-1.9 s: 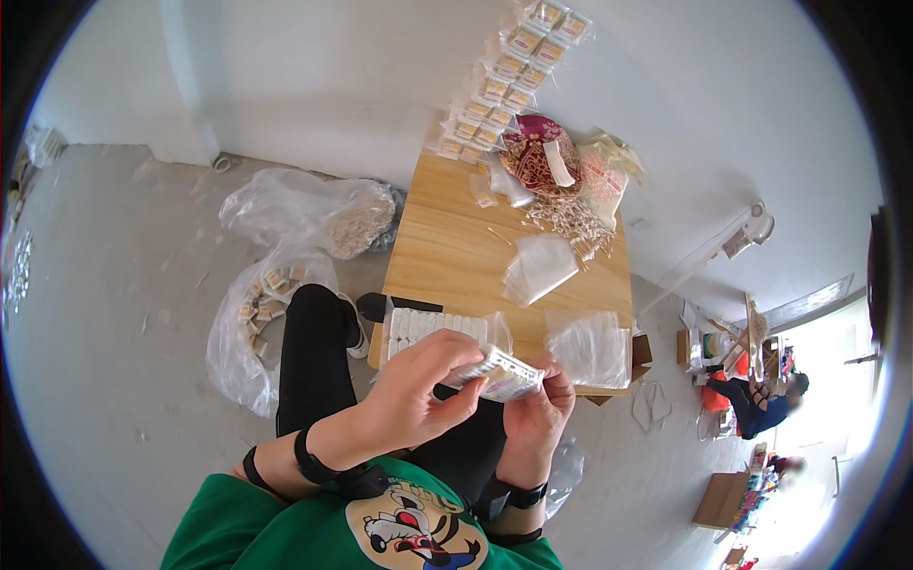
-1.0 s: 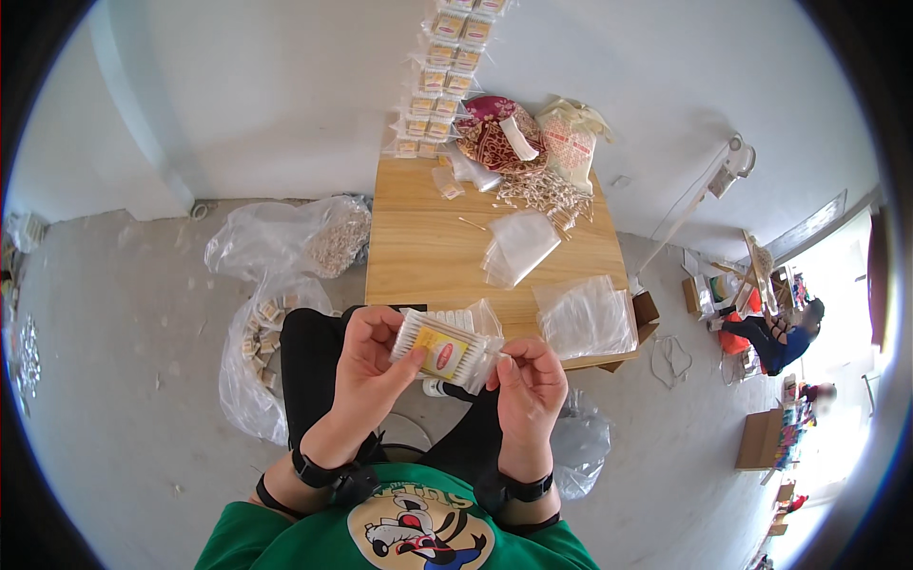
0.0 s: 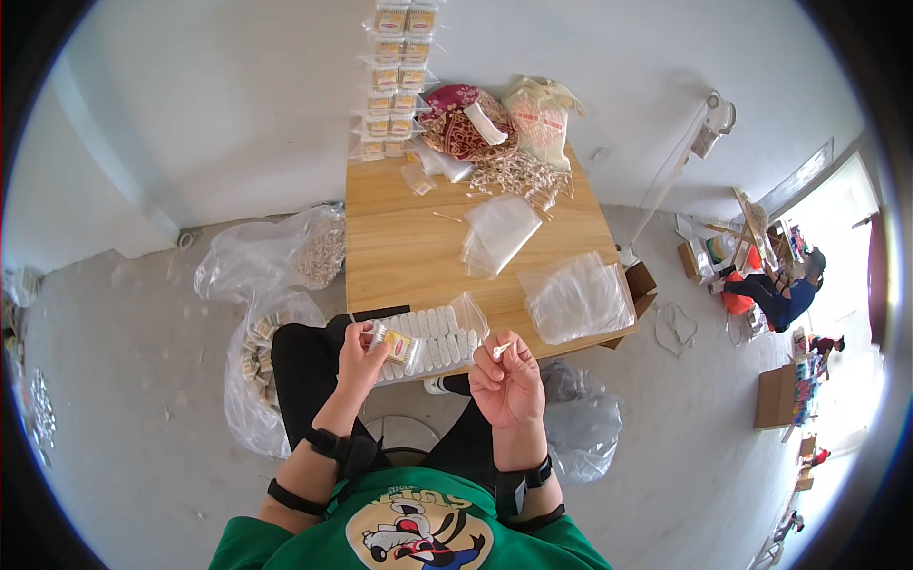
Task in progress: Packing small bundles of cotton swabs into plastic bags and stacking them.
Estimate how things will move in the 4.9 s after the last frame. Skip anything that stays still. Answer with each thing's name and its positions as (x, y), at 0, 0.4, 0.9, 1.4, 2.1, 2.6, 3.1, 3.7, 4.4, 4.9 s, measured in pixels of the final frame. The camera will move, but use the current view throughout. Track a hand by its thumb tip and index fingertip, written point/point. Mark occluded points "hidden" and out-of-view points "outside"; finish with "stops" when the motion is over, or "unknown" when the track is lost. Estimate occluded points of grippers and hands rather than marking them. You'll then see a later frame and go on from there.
small cotton swab packet with yellow label: (395, 345) (396, 343) hidden hidden hidden hidden (389, 339) (401, 347) (387, 335) (403, 367)
small bunch of cotton swabs: (501, 349) (492, 350) (472, 361) (472, 359) (467, 357) (485, 349) (452, 365) (453, 374) (445, 355) (455, 368)
left hand: (386, 343)/(371, 329) (385, 330)/(376, 316) (439, 371)/(440, 366) (428, 369)/(431, 362) (423, 362)/(422, 357) (399, 361)/(398, 353) (431, 391)/(439, 365) (378, 367)/(406, 326) (367, 350)/(382, 321) (408, 388)/(410, 339)
right hand: (517, 344)/(508, 345) (509, 346)/(503, 345) (502, 355)/(495, 352) (507, 359)/(504, 351) (502, 358)/(497, 351) (506, 348)/(498, 347) (482, 362)/(474, 365) (458, 372)/(455, 372) (469, 359)/(467, 360) (485, 371)/(485, 368)

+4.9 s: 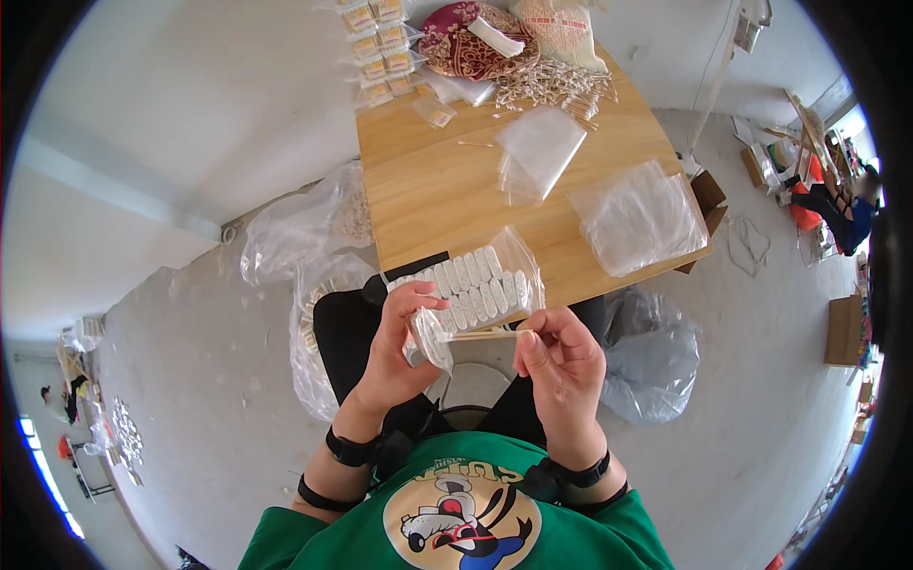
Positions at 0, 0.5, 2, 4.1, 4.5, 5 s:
small cotton swab packet with yellow label: (427, 336) (439, 349) (446, 344) (462, 358) (466, 359) (471, 360)
small bunch of cotton swabs: (484, 335) (501, 350) (508, 346) hidden hidden hidden
left hand: (444, 354)/(434, 301) (437, 359)/(438, 315) (434, 355)/(431, 307) (456, 347)/(457, 337) (462, 345)/(462, 340) (470, 351)/(469, 346)
right hand: (521, 335)/(522, 331) (535, 351)/(542, 343) (534, 355)/(541, 350) (487, 354)/(492, 350) (492, 352)/(495, 347) (485, 354)/(491, 347)

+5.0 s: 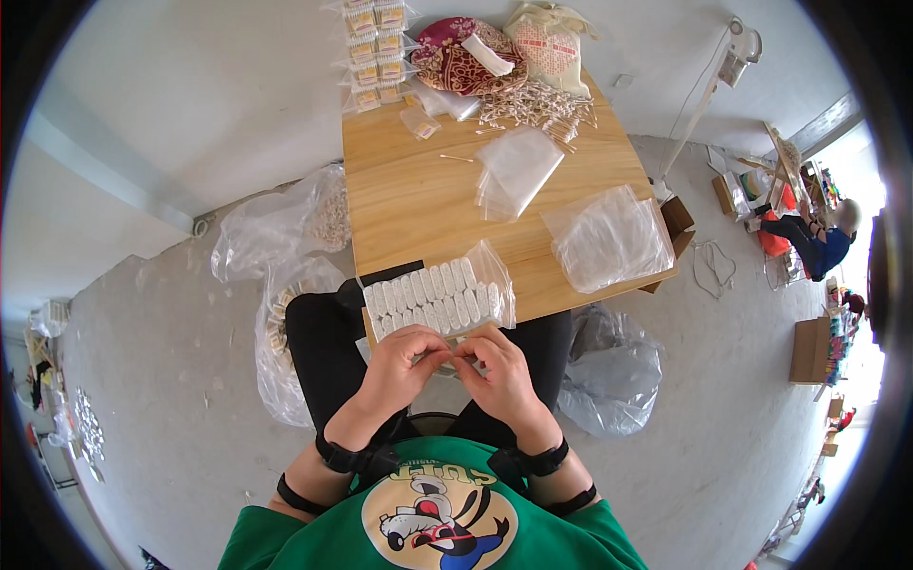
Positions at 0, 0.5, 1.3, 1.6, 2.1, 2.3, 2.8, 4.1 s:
small cotton swab packet with yellow label: (447, 365) (446, 362) (534, 274) (478, 279) (474, 278) (472, 282) (468, 283) (470, 274)
clear plastic bag filled with swab packets: (437, 298) (437, 298) (461, 289) (457, 294) (443, 300) stops
left hand: (444, 356)/(443, 352) (436, 339)/(428, 341) (450, 266)/(450, 259) (451, 267)/(450, 257) (468, 261)/(477, 264) (460, 266)/(466, 268) (478, 262)/(475, 265) (471, 255)/(460, 255)
right hand: (458, 359)/(464, 353) (472, 347)/(480, 345) (547, 279)/(551, 276) (496, 277)/(493, 276) (482, 282)/(486, 279) (482, 283)/(486, 279) (479, 289)/(478, 280) (481, 288)/(486, 291)

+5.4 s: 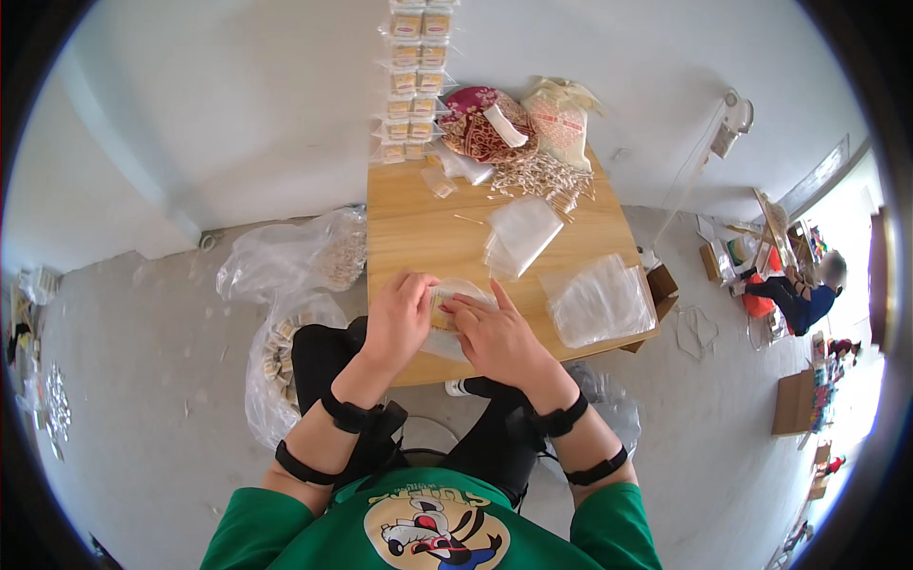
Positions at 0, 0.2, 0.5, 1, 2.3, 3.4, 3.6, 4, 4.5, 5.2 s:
clear plastic bag filled with swab packets: (451, 316) (457, 319) (464, 327) (463, 326) (466, 319) (466, 318) (469, 319) stops
left hand: (424, 290)/(430, 284) (427, 284)/(437, 279) (442, 323)/(443, 322) (434, 307)/(439, 301) (463, 316)/(461, 304) (464, 307)/(460, 305) (464, 309)/(456, 307) stops
right hand: (467, 334)/(466, 327) (483, 333)/(481, 319) (486, 348)/(482, 329) (482, 345)/(476, 328) (489, 313)/(491, 305) (515, 316)/(518, 309) (515, 317)/(518, 313) (516, 320)/(521, 314) (521, 322)/(525, 320) (513, 325)/(519, 320)

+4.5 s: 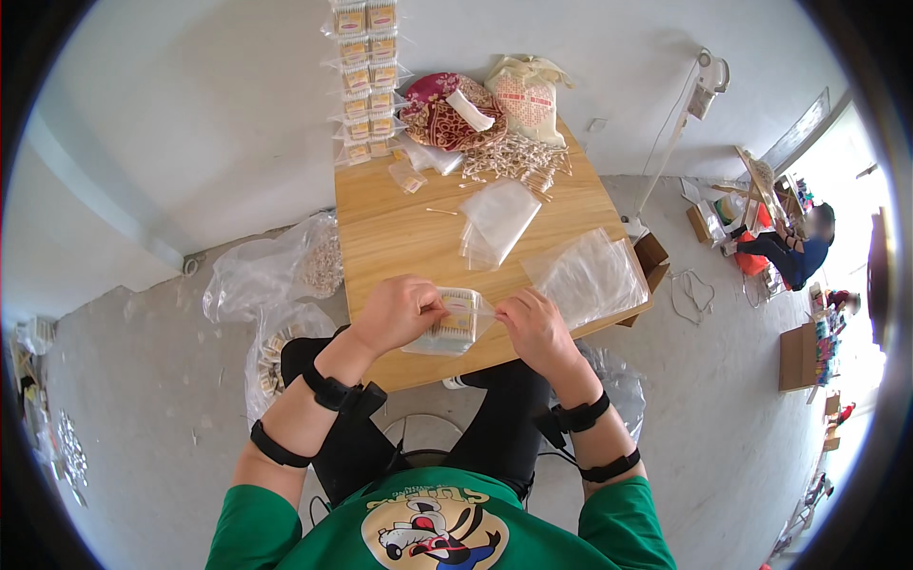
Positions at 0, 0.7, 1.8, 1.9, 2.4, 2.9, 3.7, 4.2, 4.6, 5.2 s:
right hand: (502, 317)/(506, 314) (494, 320)/(500, 316) (468, 313)/(476, 312) (470, 314)/(477, 312) (471, 314)/(479, 312) (463, 315)/(470, 310) stops

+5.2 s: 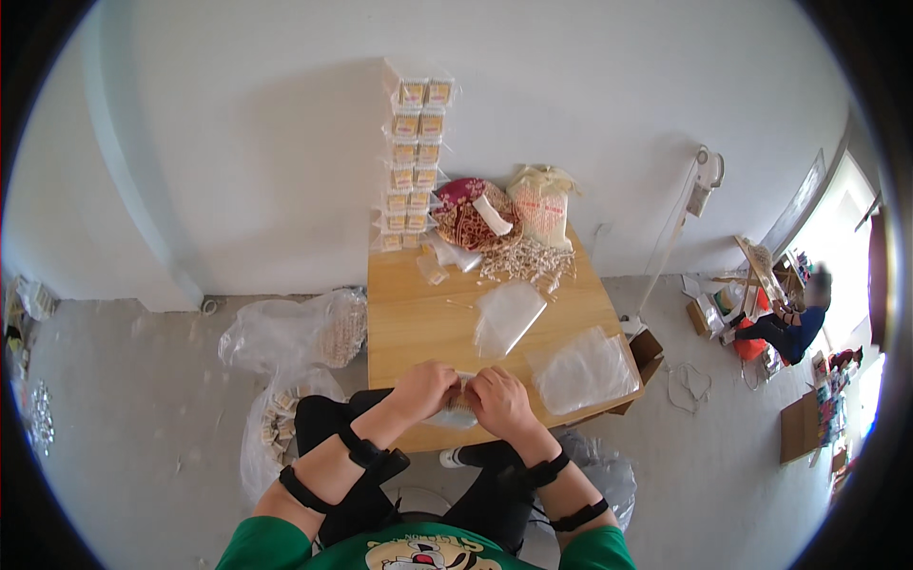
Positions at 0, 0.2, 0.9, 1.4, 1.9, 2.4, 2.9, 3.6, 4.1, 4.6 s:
clear plastic bag filled with swab packets: (456, 403) (458, 405) (446, 398) (443, 398) (429, 400) (448, 400) (449, 401) (448, 401) (438, 397) (440, 399)
left hand: (456, 392)/(452, 389) (454, 394)/(449, 393) (406, 391)/(400, 387) (396, 390)/(390, 386) (405, 395)/(411, 389) (396, 392)/(394, 389) (394, 393)/(388, 386) (382, 330)/(379, 340) (408, 384)/(400, 372) (410, 396)/(403, 381)
right hand: (471, 393)/(475, 392) (470, 395)/(475, 393) (471, 396)/(473, 394) (471, 395)/(475, 393) (431, 396)/(436, 392) (488, 402)/(492, 398) (505, 404)/(509, 400) (503, 405)/(507, 401) (459, 386)/(458, 375) (458, 370)/(463, 368)

